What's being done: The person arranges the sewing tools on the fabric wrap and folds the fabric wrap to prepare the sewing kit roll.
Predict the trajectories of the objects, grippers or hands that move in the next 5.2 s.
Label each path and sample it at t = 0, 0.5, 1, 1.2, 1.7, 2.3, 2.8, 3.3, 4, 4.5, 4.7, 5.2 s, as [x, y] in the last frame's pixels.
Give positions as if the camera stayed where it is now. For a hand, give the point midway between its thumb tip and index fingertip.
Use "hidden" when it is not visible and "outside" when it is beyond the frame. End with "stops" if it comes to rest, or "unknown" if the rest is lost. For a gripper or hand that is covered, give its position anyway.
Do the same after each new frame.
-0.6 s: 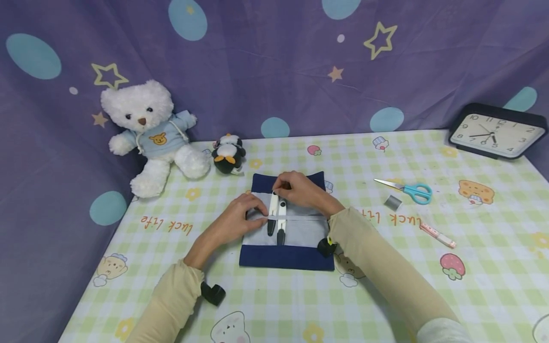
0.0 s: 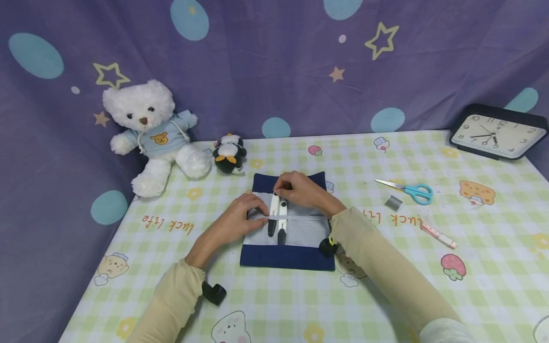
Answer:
right hand: [268, 193] [268, 197] [266, 201] [266, 201] [264, 198] [274, 187] [301, 177] [343, 169] [398, 170] [420, 180] [422, 185] [422, 190]

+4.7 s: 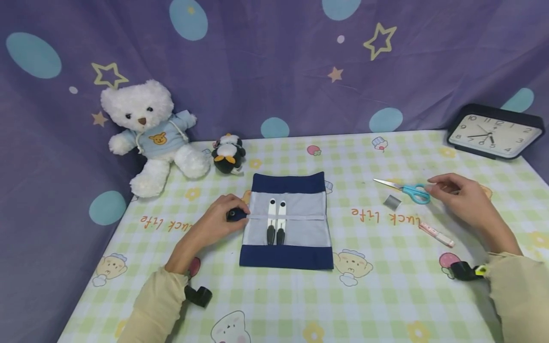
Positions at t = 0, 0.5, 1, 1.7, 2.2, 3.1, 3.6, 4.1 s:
right hand: [420, 184] [420, 189] [420, 189] [418, 189] [421, 185] [425, 181] [426, 176] [423, 171]

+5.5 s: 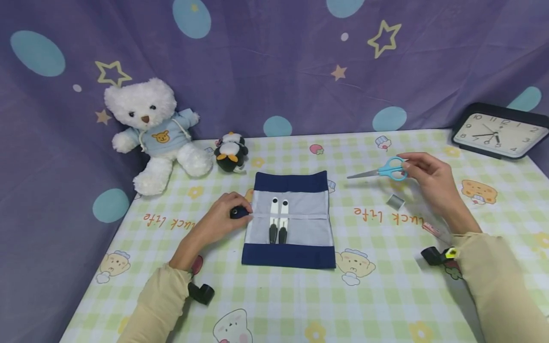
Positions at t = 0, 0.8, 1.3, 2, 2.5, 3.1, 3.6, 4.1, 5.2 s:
blue-handled scissors: [382, 171] [345, 177] [330, 184] [320, 189] [316, 191] [312, 195] [309, 197] [306, 200] [301, 208]
right hand: [394, 160] [356, 161] [338, 166] [324, 168] [318, 170] [310, 172] [306, 174] [302, 177] [294, 186]

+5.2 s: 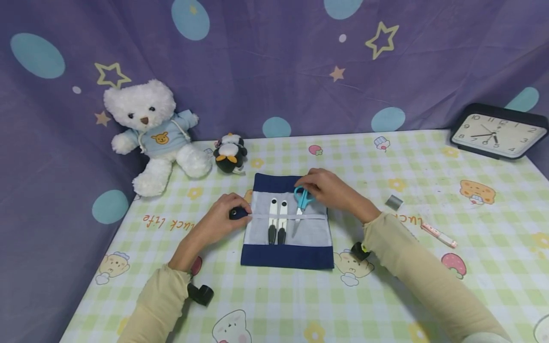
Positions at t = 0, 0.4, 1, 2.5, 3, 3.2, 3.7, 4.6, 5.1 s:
left hand: [245, 217] [245, 217] [245, 217] [245, 217] [245, 217] [245, 217] [245, 217] [258, 214] [285, 217]
right hand: [293, 187] [290, 190] [289, 193] [285, 197] [290, 192] [297, 187] [330, 179] [386, 191] [389, 198]

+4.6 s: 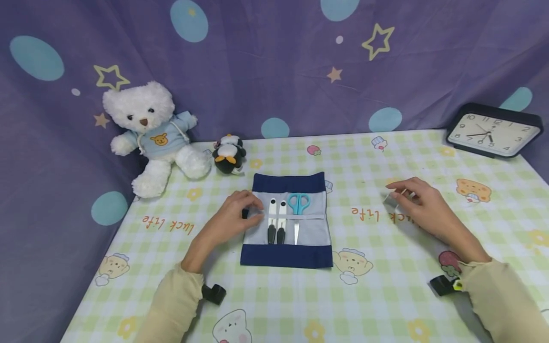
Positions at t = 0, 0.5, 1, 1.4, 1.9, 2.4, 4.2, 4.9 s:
small grey needle packet: [391, 201] [392, 201] [392, 200] [392, 201] [392, 201] [393, 200] [358, 197] [330, 202]
left hand: [258, 214] [284, 216] [301, 219] stops
right hand: [383, 190] [387, 197] [387, 200] [387, 200] [389, 203] [389, 201] [354, 192] [326, 198]

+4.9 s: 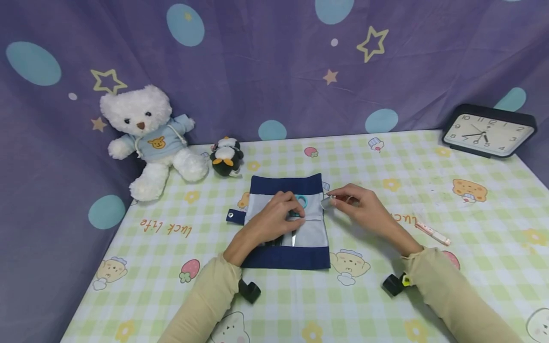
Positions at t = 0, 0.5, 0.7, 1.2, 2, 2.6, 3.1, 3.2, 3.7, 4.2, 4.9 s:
small grey needle packet: [327, 203] [317, 207] [316, 207] [315, 209] [313, 209] [312, 211] [312, 212] [312, 213] [311, 215] stops
right hand: [323, 199] [313, 203] [311, 204] [311, 206] [307, 208] [305, 206] [306, 206] [306, 207] [306, 209] stops

